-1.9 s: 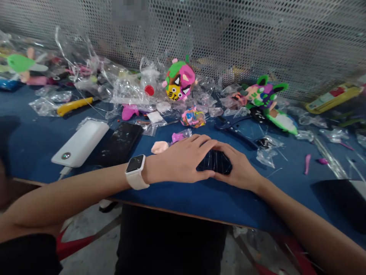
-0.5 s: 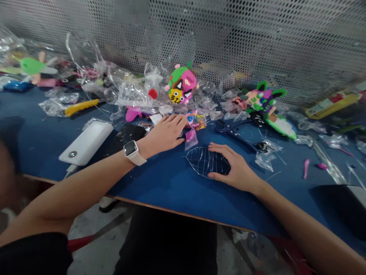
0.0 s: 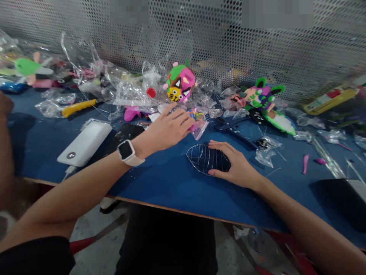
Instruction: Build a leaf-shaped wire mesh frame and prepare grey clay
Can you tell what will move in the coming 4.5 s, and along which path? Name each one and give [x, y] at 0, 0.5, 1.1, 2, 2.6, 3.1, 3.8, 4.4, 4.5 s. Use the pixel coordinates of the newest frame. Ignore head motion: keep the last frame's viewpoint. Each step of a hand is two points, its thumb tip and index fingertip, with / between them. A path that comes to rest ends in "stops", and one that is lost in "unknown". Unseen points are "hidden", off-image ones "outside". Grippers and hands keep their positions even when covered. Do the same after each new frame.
leaf-shaped wire mesh frame: [208, 160] [208, 159] [208, 160] [200, 152] stops
small bag of magenta clay: [197, 128] [177, 132] [165, 124] stops
left hand: [185, 129]/[193, 125] [174, 135]/[176, 132] [190, 141]/[205, 122] [194, 159]/[200, 139] [194, 163]/[196, 138] [193, 162]/[193, 141] [192, 161]/[194, 142] [191, 161]/[195, 139] [190, 160]/[195, 136]
right hand: [207, 172]/[207, 148] [207, 172]/[206, 148] [207, 172]/[207, 149] [201, 168]/[201, 143] stops

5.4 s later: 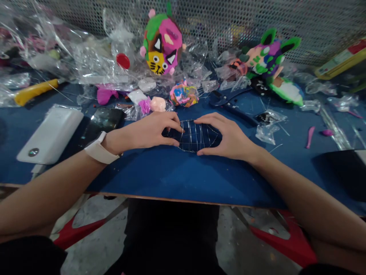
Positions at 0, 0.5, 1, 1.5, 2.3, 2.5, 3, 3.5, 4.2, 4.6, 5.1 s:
small bag of magenta clay: [145, 106] [145, 106] [145, 113] [145, 119] hidden hidden hidden hidden hidden hidden hidden
left hand: [182, 143]/[184, 134] [182, 144]/[183, 134] [163, 106]/[159, 111] [156, 98]/[156, 97] [165, 116]/[162, 107] [163, 115]/[161, 107] [165, 115]/[165, 108] [167, 116]/[167, 110] [168, 116]/[168, 110] [173, 122]/[177, 113] [181, 123]/[193, 109]
right hand: [196, 156]/[192, 124] [197, 156]/[190, 124] [196, 153]/[192, 124] [196, 152]/[191, 122] [198, 93]/[195, 93] [196, 92]/[194, 96] [193, 87]/[193, 89] [195, 92]/[192, 94] [193, 82]/[190, 86] [202, 54]/[198, 60] outside

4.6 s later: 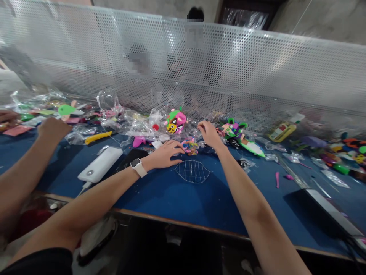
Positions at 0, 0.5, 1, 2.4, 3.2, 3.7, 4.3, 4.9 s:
dark blue cutting pliers: [222, 154] [222, 154] [222, 154] [217, 135] [209, 127] [209, 124] [206, 123] [209, 121]
thin silver wire piece: hidden [208, 121] [216, 113] [198, 95] [200, 114] stops
left hand: [182, 160]/[184, 155] [187, 162]/[195, 153] [210, 125]/[213, 125] [185, 112]/[191, 112] [199, 116]/[201, 116] [198, 117]/[203, 115] [201, 114]/[199, 118] [199, 116]/[200, 117]
right hand: [199, 126]/[197, 128] [211, 109]/[211, 111] [222, 100]/[221, 103] [213, 137]/[211, 129] [202, 117]/[196, 119] [205, 111]/[196, 108] [204, 112]/[199, 122] [207, 111]/[203, 123]

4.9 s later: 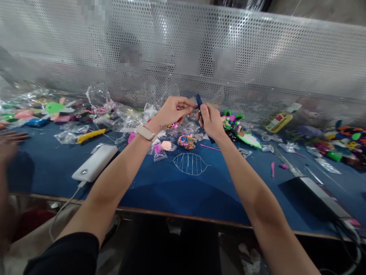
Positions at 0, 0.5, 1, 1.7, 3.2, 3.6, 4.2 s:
dark blue cutting pliers: [204, 115] [200, 115] [200, 115] [222, 101] [192, 115] [196, 114] [199, 112]
thin silver wire piece: [196, 107] [190, 101] hidden hidden hidden hidden [193, 111]
left hand: [193, 109]/[194, 111] [191, 97]/[190, 105] [199, 109]/[200, 98] [218, 136]/[210, 129] [195, 108]/[189, 107] unknown
right hand: [201, 103]/[198, 116] [199, 105]/[195, 116] [199, 105]/[195, 118] [231, 92]/[204, 94] [195, 109]/[191, 122] [198, 107]/[195, 120] [202, 105]/[197, 118]

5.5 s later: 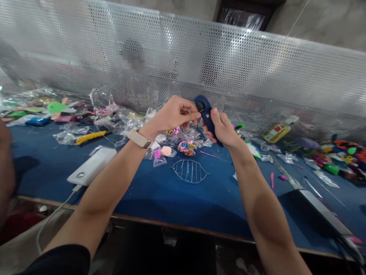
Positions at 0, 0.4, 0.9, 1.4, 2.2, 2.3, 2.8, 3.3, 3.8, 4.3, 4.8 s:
dark blue cutting pliers: hidden hidden [208, 143] [214, 157] stops
thin silver wire piece: [199, 113] [198, 116] hidden hidden [196, 123] stops
left hand: [208, 116]/[197, 123] [206, 119]/[193, 125] [186, 115]/[185, 114] [186, 124]/[186, 123] [192, 124]/[196, 125] [192, 124]/[196, 124] [192, 125]/[193, 127] stops
right hand: [212, 106]/[202, 124] [207, 112]/[195, 126] [202, 143]/[208, 142] [211, 151]/[213, 146] [194, 121]/[197, 123] [194, 121]/[197, 124] [193, 124]/[197, 126] [196, 124]/[200, 125] [197, 124]/[197, 125] stops

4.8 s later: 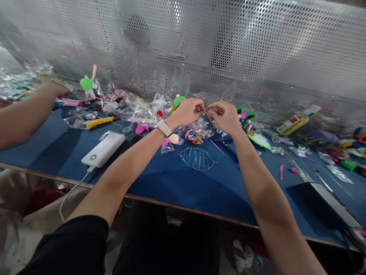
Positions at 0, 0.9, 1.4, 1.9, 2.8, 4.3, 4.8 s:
thin silver wire piece: [206, 109] [201, 110] [207, 111] [200, 138] [203, 145] [203, 157] [204, 159]
left hand: [201, 113]/[203, 115] [202, 107]/[200, 111] [209, 111]/[203, 112] [199, 135]/[196, 134] [199, 159]/[204, 152] [195, 174]/[204, 164] [198, 175]/[206, 169]
right hand: [207, 111]/[206, 111] [187, 203]/[188, 199] [184, 204]/[189, 200] [209, 151]/[209, 149] [205, 146]/[200, 148] [206, 156]/[204, 154] [206, 156]/[204, 157]

